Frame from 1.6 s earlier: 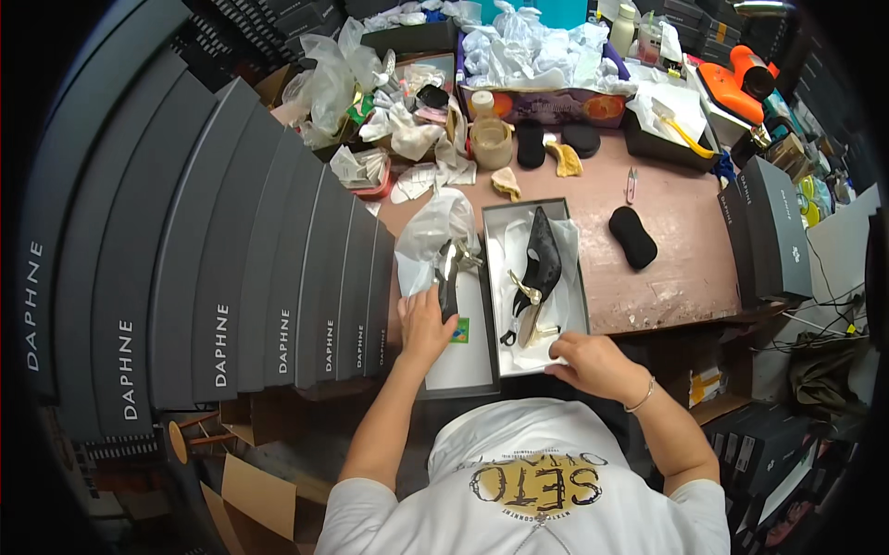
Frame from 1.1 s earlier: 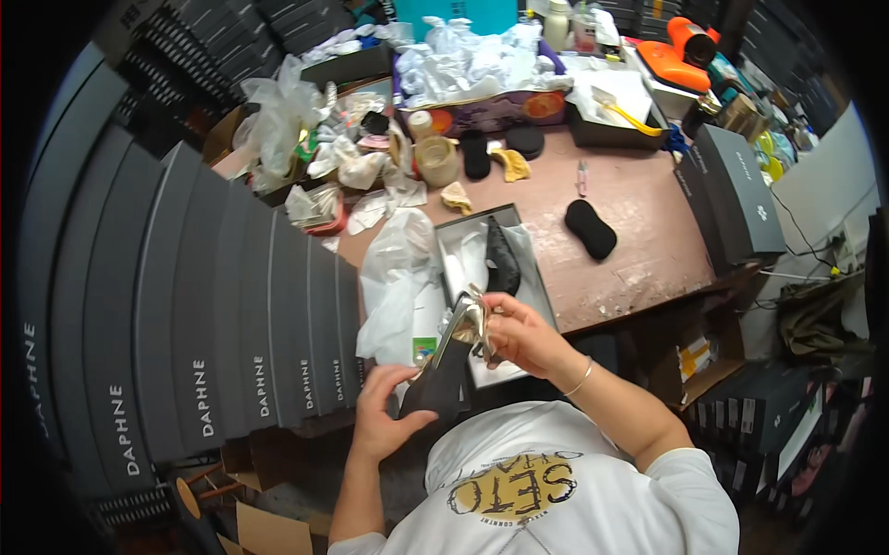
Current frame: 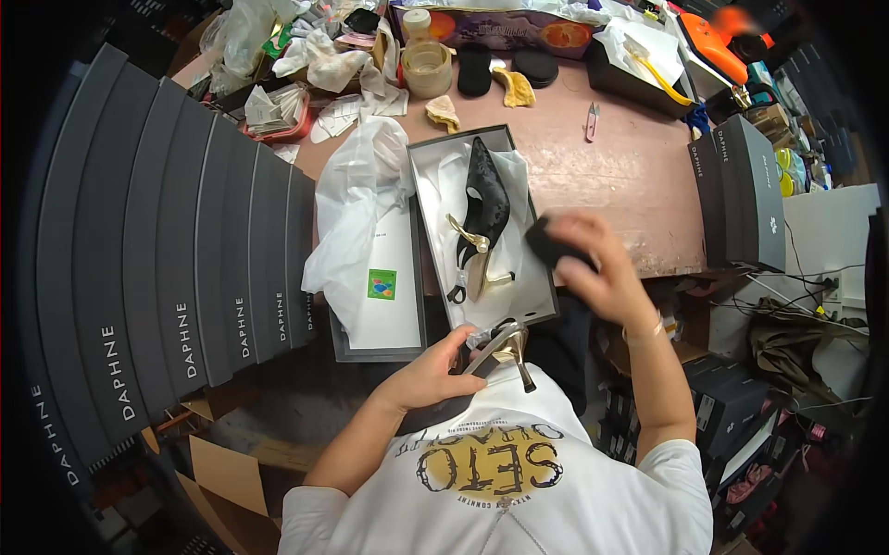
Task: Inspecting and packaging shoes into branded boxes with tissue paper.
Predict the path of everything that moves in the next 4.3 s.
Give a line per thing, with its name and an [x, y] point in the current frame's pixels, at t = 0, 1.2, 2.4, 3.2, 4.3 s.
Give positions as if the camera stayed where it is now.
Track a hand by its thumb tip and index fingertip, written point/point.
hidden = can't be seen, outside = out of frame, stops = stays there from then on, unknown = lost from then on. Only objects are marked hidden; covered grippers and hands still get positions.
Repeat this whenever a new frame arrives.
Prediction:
black slingback shoe with gold heel: [469, 372] [395, 334] [422, 354] [413, 348] [380, 310]
black peanut-shaped sponge: [556, 246] [595, 172] stops
white wiping cloth: [382, 94] [382, 94] [382, 94] [382, 94] [383, 75]
left hand: [486, 387]/[490, 338] [373, 270]/[422, 273] [399, 290]/[430, 287] [422, 326]/[411, 276] [396, 317]/[375, 264]
right hand: [563, 275]/[556, 237] [539, 186]/[547, 155] [429, 340]/[438, 340] [427, 339]/[429, 326] [427, 58]/[424, 63]

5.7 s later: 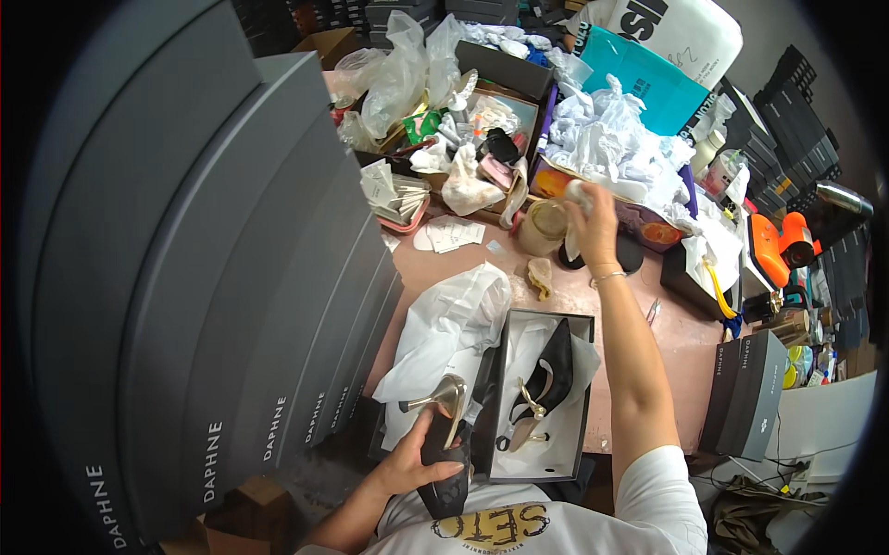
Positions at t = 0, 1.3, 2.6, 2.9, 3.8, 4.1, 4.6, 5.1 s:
black slingback shoe with gold heel: [444, 447] [454, 489] stops
white wiping cloth: [576, 194] [485, 494] [495, 495] [470, 472] [485, 466] [475, 487] [461, 471] [472, 458]
left hand: [459, 466]/[447, 405] [470, 502]/[460, 433] stops
right hand: [576, 204]/[588, 186] [477, 492]/[474, 485] [490, 482]/[488, 477] [476, 481]/[472, 475] [489, 467]/[488, 463] [475, 485]/[476, 477] [473, 477]/[472, 472] [482, 471]/[483, 464]

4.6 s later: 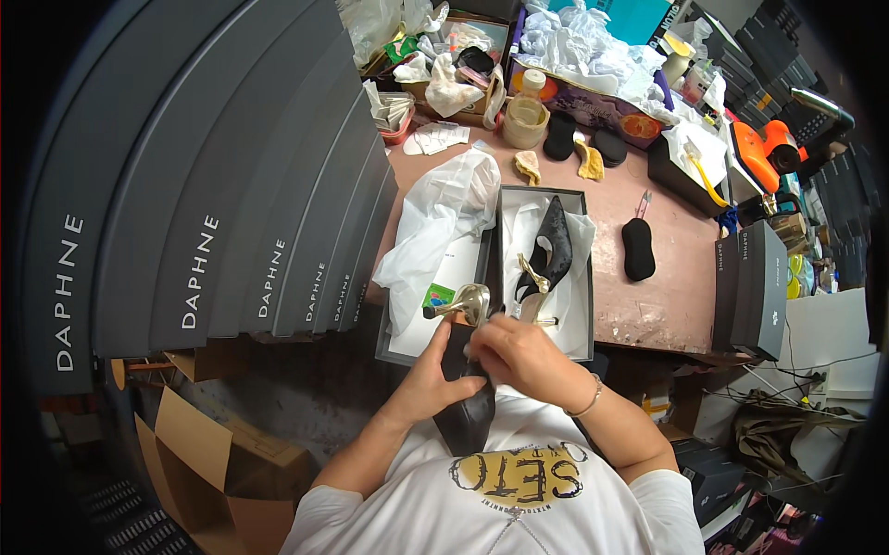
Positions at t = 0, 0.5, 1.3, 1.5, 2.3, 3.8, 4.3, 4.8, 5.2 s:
black slingback shoe with gold heel: [464, 375] [467, 372] [465, 374] [466, 374] [450, 353] [489, 330] [461, 296] [470, 278] [438, 320]
white wiping cloth: [472, 351] [482, 333] [479, 331] [479, 330] [499, 156] [486, 141] stops
crumpled white paper wad: hidden hidden hidden hidden hidden [486, 343] [530, 231] stops
left hand: [482, 380]/[465, 312] [482, 381]/[467, 312] [484, 381]/[469, 313] [484, 383]/[468, 313] [469, 360]/[447, 288] [491, 388]/[479, 340] [467, 332]/[466, 312] [418, 294]/[455, 277] [410, 271]/[430, 273]
right hand: [485, 349]/[484, 341] [493, 340]/[493, 329] [484, 350]/[484, 343] [488, 341]/[491, 333] [494, 113]/[499, 88] [497, 357]/[492, 321] [518, 289]/[527, 256] [434, 315]/[445, 303] [413, 343]/[433, 335]

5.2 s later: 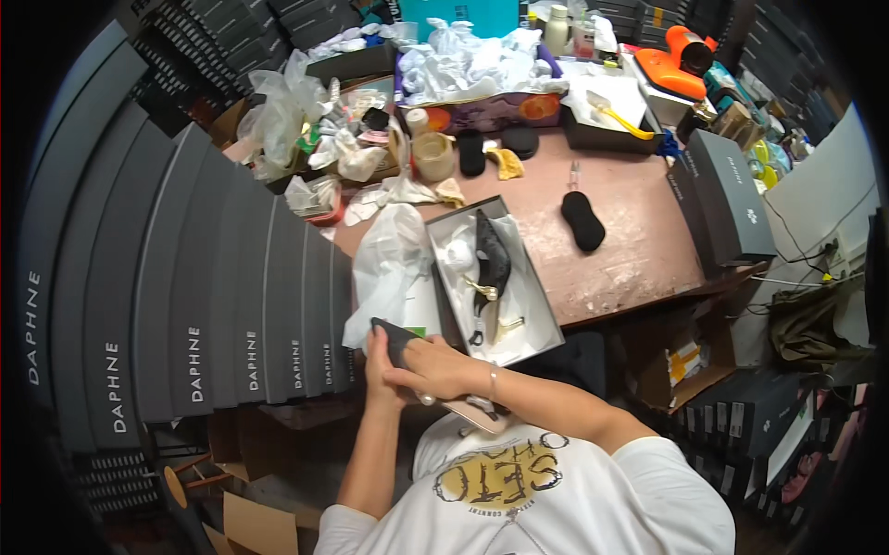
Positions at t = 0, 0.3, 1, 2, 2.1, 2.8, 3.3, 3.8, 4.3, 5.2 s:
black slingback shoe with gold heel: [414, 358] [436, 374] [428, 355] [432, 370] [433, 367] [442, 349] [446, 339] [408, 290] [409, 299] [454, 308]
black slingback shoe with gold heel: [489, 266] [489, 266] [489, 266] [489, 266] [489, 266] [489, 266] [489, 266] [491, 266] [518, 259] [652, 226]
crumpled white paper wad: [458, 254] [458, 254] [458, 254] [458, 254] [458, 254] [431, 340] [443, 305] hidden hidden hidden
left hand: [377, 326]/[396, 321] [404, 328]/[415, 317] [414, 329]/[421, 317] [432, 357]/[439, 346] [436, 366]/[440, 353] [460, 382]/[457, 356] [446, 366]/[450, 342] [422, 323]/[402, 310] [402, 332]/[429, 328] [464, 337]/[491, 327]
right hand: [393, 383]/[416, 372] [458, 412]/[441, 383] [416, 375]/[433, 339] [451, 419]/[452, 398] [453, 415]/[451, 393] [466, 342]/[441, 319] [445, 326]/[436, 290] [490, 307]/[505, 249] [542, 294]/[528, 277] [662, 252]/[658, 235]

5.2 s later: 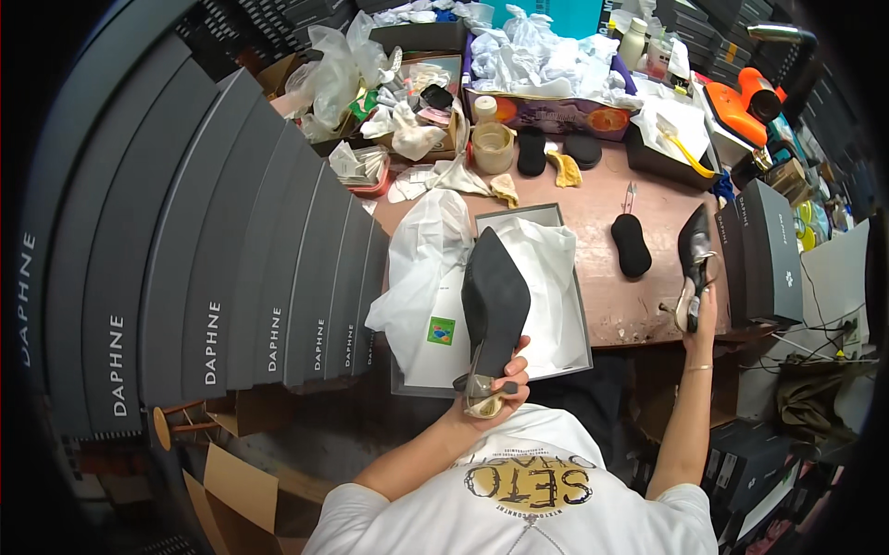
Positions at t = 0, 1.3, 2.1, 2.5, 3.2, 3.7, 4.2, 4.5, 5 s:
black slingback shoe with gold heel: [493, 312] [518, 273] [649, 292] [633, 330] [587, 299] hidden hidden hidden hidden
black slingback shoe with gold heel: [693, 264] [678, 277] stops
white translucent shoe bag: [547, 277] [547, 277] [534, 255] [570, 212] [610, 277] [592, 296] [454, 277] [588, 311] [663, 291]
white tissue divider sheet: hidden hidden [549, 340] [549, 340] [549, 340] [549, 340] [549, 340] [549, 340] [534, 299]
left hand: [497, 344]/[526, 339] [474, 333]/[485, 306] [491, 206]/[495, 201] [515, 202]/[525, 184] [520, 350]/[552, 332] [566, 430]/[598, 425] [441, 310]/[446, 296] [527, 381]/[525, 353] [522, 290]/[528, 286]
right hand: [698, 292]/[697, 273] [512, 404]/[541, 331] [680, 350]/[647, 339] [682, 409]/[640, 363] [597, 309]/[581, 295] [532, 300]/[543, 263] [478, 368]/[478, 324] [608, 344]/[576, 303] [629, 332]/[639, 303]

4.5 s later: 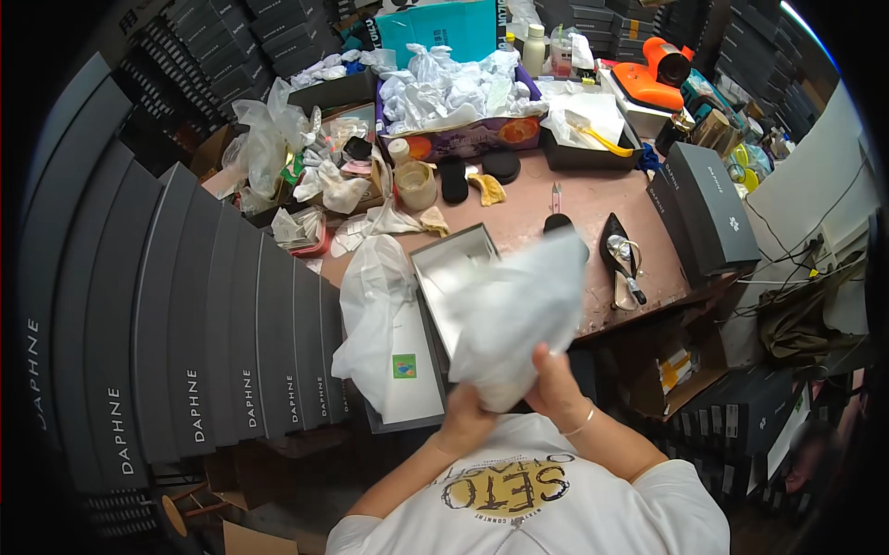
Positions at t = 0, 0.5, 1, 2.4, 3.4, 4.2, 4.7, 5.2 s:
black slingback shoe with gold heel: [621, 259] [621, 259] [621, 259] [547, 287] [390, 317] [420, 317] [422, 325] [374, 351]
white translucent shoe bag: [517, 316] [591, 278] [467, 375] [465, 339] stops
white translucent shoe bag: [372, 308] [372, 308] [372, 308] [395, 276] [374, 307] [410, 311] [427, 324] [382, 352]
white tissue divider sheet: [451, 284] [480, 317] [434, 293] [481, 304] stops
left hand: [492, 394]/[482, 369] [469, 311]/[474, 306] [474, 332]/[484, 325] [381, 260]/[362, 259] [442, 365]/[441, 352] [458, 390]/[456, 386] [514, 414]/[513, 407] [389, 386]/[402, 361]
right hand: [552, 342]/[517, 311] [575, 324]/[581, 295] [484, 387]/[486, 341] [592, 307]/[560, 311] [450, 372]/[444, 357] [446, 328]/[432, 320] [429, 340]/[422, 303] [418, 388]/[401, 357]

